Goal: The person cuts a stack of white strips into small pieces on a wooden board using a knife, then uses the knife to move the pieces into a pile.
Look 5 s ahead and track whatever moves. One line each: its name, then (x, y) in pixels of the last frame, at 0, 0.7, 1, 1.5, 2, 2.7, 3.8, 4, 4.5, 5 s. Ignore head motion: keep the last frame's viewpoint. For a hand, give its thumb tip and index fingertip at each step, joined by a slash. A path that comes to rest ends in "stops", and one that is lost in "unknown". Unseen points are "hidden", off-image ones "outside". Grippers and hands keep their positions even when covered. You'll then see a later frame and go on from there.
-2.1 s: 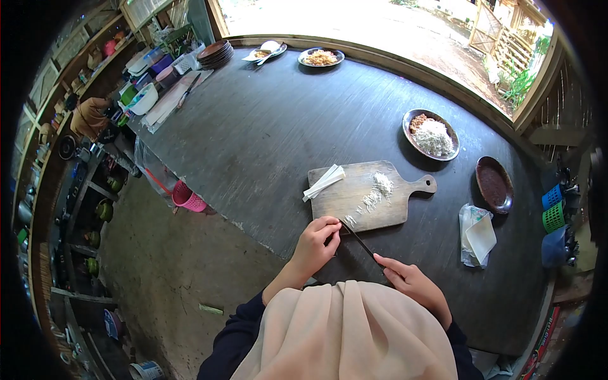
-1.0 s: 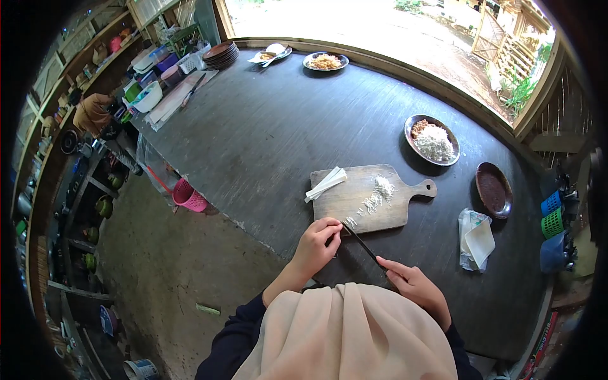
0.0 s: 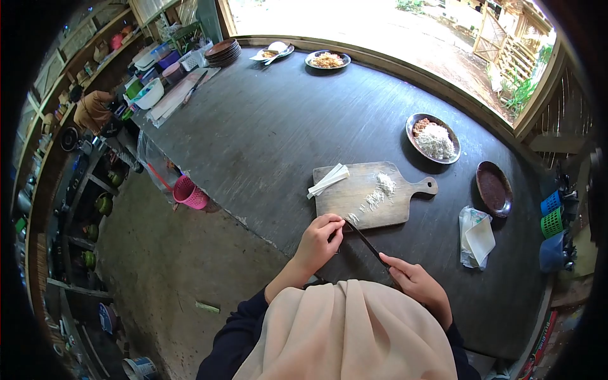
kitchen knife with dark blade: (374, 251) (371, 250) (378, 254) (378, 251) (386, 245) (395, 236) (400, 233) (395, 237) (399, 237) (403, 237)
right hand: (391, 271)/(381, 256) (386, 268)/(377, 253) (394, 271)/(382, 258) (394, 266)/(383, 252) (400, 256)/(389, 245) (409, 246)/(399, 236) stops

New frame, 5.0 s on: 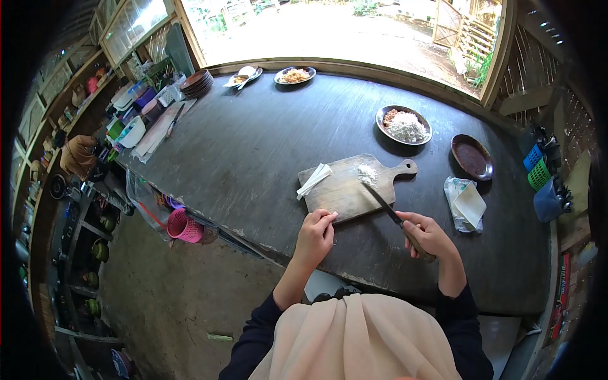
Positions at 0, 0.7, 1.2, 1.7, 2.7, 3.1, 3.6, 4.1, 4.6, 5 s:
kitchen knife with dark blade: (393, 216) (376, 227) stops
small stack of white strips: (334, 214) (348, 209) stops
left hand: (331, 223)/(335, 215) (346, 220)/(348, 213) stops
right hand: (406, 222)/(397, 213) (387, 237)/(377, 225) (392, 247)/(383, 231) (390, 253)/(382, 236) (391, 252)/(382, 236) (387, 249)/(378, 234) (389, 249)/(380, 231) (390, 249)/(381, 235) stops

